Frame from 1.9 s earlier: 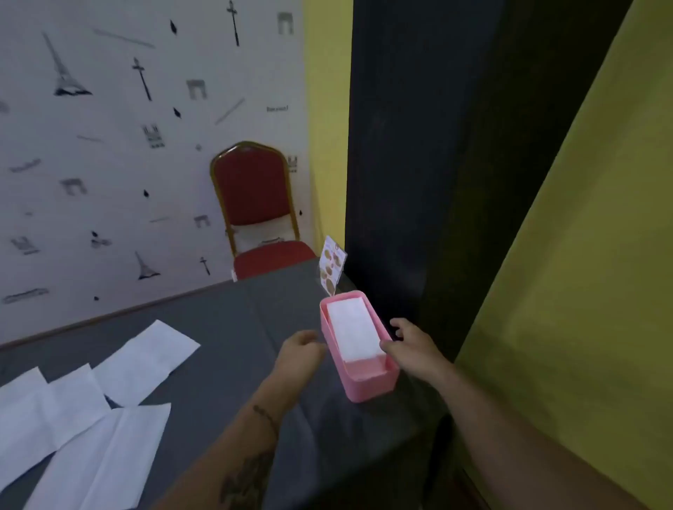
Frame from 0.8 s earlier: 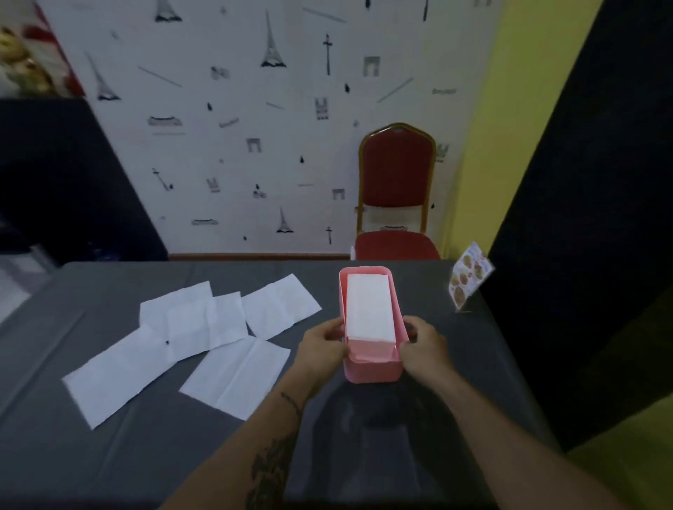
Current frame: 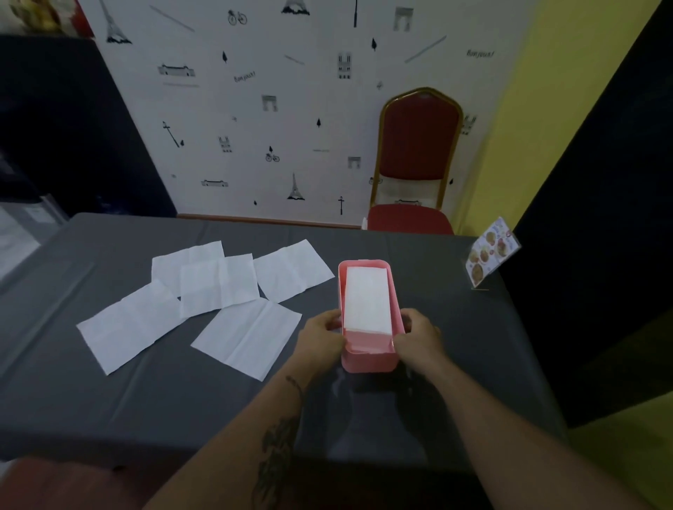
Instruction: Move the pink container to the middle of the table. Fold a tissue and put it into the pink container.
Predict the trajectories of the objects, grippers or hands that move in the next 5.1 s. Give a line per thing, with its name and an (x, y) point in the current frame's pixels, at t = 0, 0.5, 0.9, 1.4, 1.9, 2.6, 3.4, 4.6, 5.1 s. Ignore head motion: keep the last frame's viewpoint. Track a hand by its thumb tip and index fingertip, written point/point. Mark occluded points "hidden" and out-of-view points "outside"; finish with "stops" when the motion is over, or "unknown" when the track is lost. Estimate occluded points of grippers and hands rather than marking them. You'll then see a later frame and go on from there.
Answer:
white tissue: (248, 336) (248, 336) (248, 336) (245, 332) (243, 321) (228, 347) (234, 356) (291, 316) (358, 299)
left hand: (352, 335)/(348, 310) (281, 323)/(288, 311) (226, 331)/(221, 317) (239, 363)/(246, 348) (232, 341)/(233, 342) (197, 359)/(199, 344) (192, 370)/(191, 357) (273, 306)/(279, 302) (340, 291)/(338, 278)
right hand: (391, 338)/(397, 312) (355, 308)/(353, 279) (274, 322)/(276, 298) (292, 334)/(283, 333) (297, 335)/(288, 309) (254, 329)/(249, 334) (263, 374)/(262, 344) (311, 318)/(327, 300) (373, 305)/(386, 285)

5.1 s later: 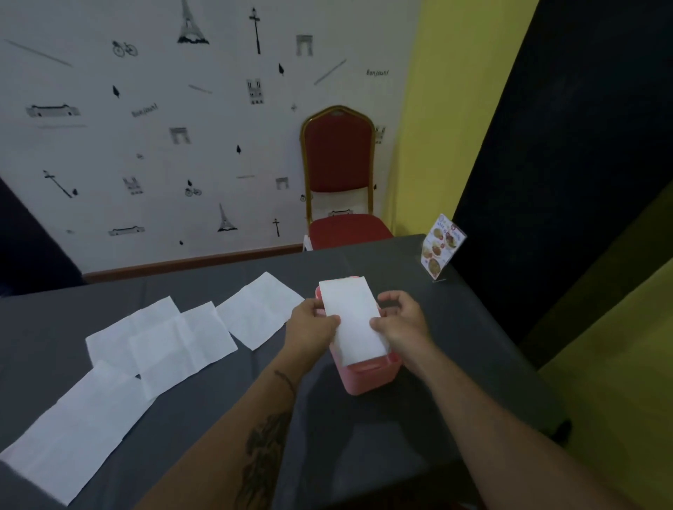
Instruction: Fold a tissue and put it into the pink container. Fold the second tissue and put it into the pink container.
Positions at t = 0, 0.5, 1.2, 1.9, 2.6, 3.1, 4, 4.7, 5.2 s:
white tissue: (183, 347) (183, 347) (183, 347) (183, 347) (183, 347) (185, 339) (183, 345) (212, 369) (223, 376)
left hand: (335, 316)/(327, 304) (338, 310)/(333, 295) (352, 330)/(348, 323) (185, 376)/(198, 363) (169, 385)/(166, 362) (190, 366)/(187, 354) (191, 371)/(190, 371) (169, 389)/(180, 373) (210, 358)/(220, 336)
right hand: (373, 320)/(378, 299) (373, 314)/(369, 295) (371, 330)/(365, 311) (268, 337)/(263, 313) (217, 364)/(229, 344) (225, 350)/(235, 326) (217, 341)/(215, 338) (229, 375)/(238, 362) (251, 366)/(249, 364)

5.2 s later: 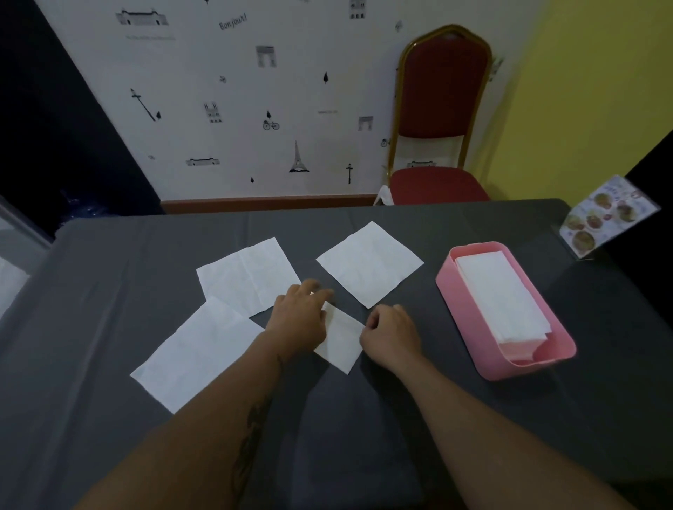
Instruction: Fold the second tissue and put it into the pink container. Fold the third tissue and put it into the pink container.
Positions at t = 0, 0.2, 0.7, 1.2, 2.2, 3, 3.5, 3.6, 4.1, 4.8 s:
white tissue: (336, 334) (342, 335) (402, 339) (513, 280) (494, 292) (493, 294) (490, 293) (492, 292) (502, 296) (502, 296)
left hand: (325, 313)/(333, 290) (333, 314)/(350, 297) (393, 298)/(403, 298) (517, 299)/(499, 244) (499, 302)/(484, 280) (500, 304)/(485, 280) (501, 306)/(486, 281) (500, 300)/(485, 279) (371, 296)/(366, 274) (350, 275)/(356, 274)
right hand: (370, 330)/(368, 326) (369, 324)/(369, 324) (414, 322)/(416, 326) (545, 293)/(536, 289) (509, 314)/(523, 278) (517, 297)/(523, 279) (490, 327)/(498, 288) (493, 320)/(501, 281) (415, 281)/(410, 251) (406, 283)/(399, 276)

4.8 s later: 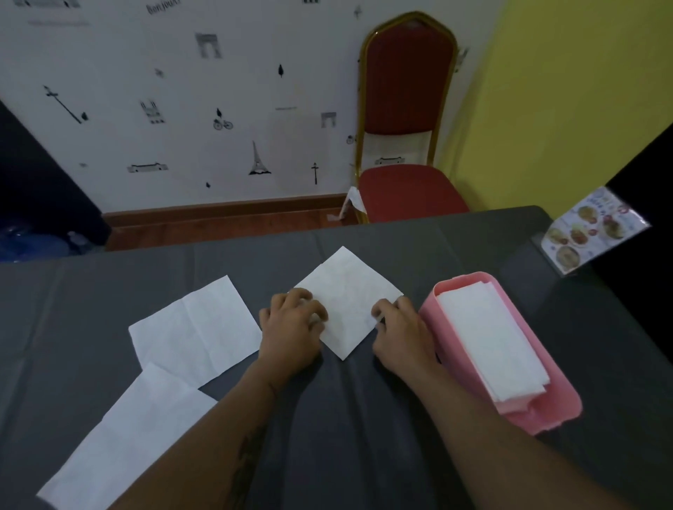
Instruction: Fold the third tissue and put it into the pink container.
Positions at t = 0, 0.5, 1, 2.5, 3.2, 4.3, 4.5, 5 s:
white tissue: (345, 300) (343, 297) (350, 292) (344, 373) (351, 371) (428, 353) (474, 340) (476, 333)
left hand: (318, 320)/(326, 317) (315, 332)/(329, 319) (320, 333)/(331, 312) (332, 399)/(331, 390) (342, 408)/(339, 394) (416, 343)/(401, 304) (454, 330)/(439, 290) (482, 345)/(470, 317)
right hand: (384, 325)/(376, 316) (349, 365)/(345, 332) (366, 320)/(364, 329) (384, 413)/(380, 378) (383, 394)/(390, 394) (460, 341)/(473, 315) (515, 337)/(518, 311) (499, 352)/(493, 324)

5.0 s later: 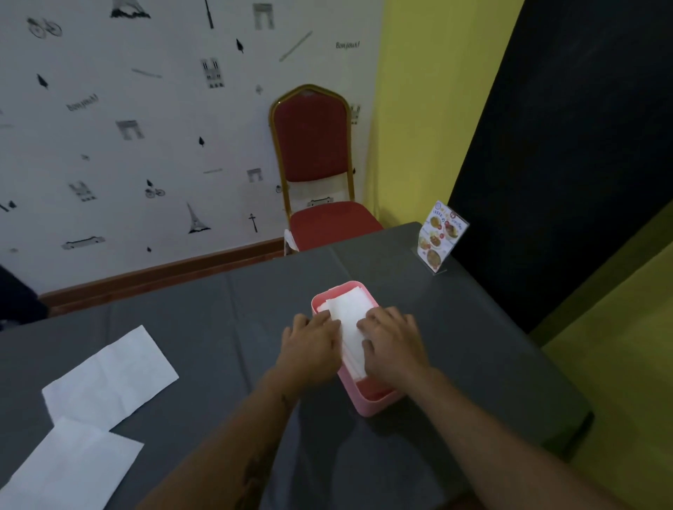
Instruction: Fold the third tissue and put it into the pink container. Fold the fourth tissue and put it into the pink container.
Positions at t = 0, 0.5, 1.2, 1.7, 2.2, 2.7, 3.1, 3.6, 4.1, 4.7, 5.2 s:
white tissue: (352, 330) (352, 331) (366, 326) (366, 326) (366, 326) (366, 326) (366, 326) (366, 326) (366, 326) (366, 326) hidden
white tissue: (65, 471) (65, 471) (65, 471) (65, 471) (62, 501) outside outside outside (109, 505) (284, 389) (357, 320)
left hand: (343, 336)/(340, 317) (352, 346)/(342, 319) (225, 397)/(237, 376) outside/(24, 499) outside/(1, 472) outside outside outside/(19, 483) (48, 496)/(74, 475) (236, 363)/(249, 345) (341, 315)/(329, 296)
right hand: (359, 340)/(357, 319) (353, 364)/(352, 319) (278, 360)/(272, 327) (130, 461)/(143, 424) (109, 475)/(120, 452) (74, 469)/(64, 475) outside outside/(77, 502) (116, 490)/(109, 498) (290, 375)/(288, 385) (384, 323)/(380, 333)

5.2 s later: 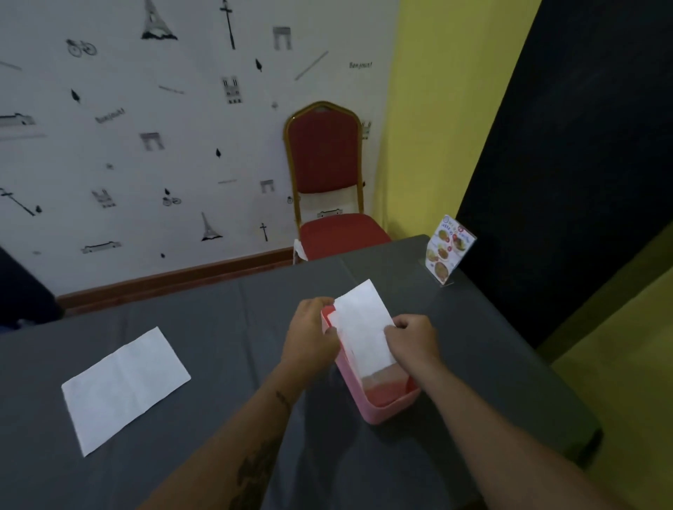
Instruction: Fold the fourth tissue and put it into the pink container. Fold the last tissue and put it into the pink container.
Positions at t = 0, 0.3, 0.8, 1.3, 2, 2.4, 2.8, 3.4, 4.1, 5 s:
white tissue: (366, 328) (364, 335) (365, 336) (360, 341) (387, 335) stops
white tissue: (124, 387) (124, 387) (124, 387) (124, 387) (124, 387) (124, 387) (126, 383) (87, 389) (72, 403) (148, 394)
left hand: (350, 323)/(339, 304) (353, 343)/(347, 315) (357, 344)/(354, 310) (360, 342)/(349, 325) (270, 344)/(269, 323) (134, 401)/(134, 375) (100, 401)/(100, 372) (75, 400)/(82, 376) (11, 399)/(9, 379) (127, 362)/(144, 362)
right hand: (392, 332)/(388, 341) (380, 334)/(383, 310) (382, 353)/(371, 331) (369, 353)/(365, 324) (312, 329)/(307, 308) (198, 378)/(208, 351) (167, 383)/(185, 371) (115, 389)/(113, 391) (108, 396)/(113, 393) (154, 383)/(153, 382)

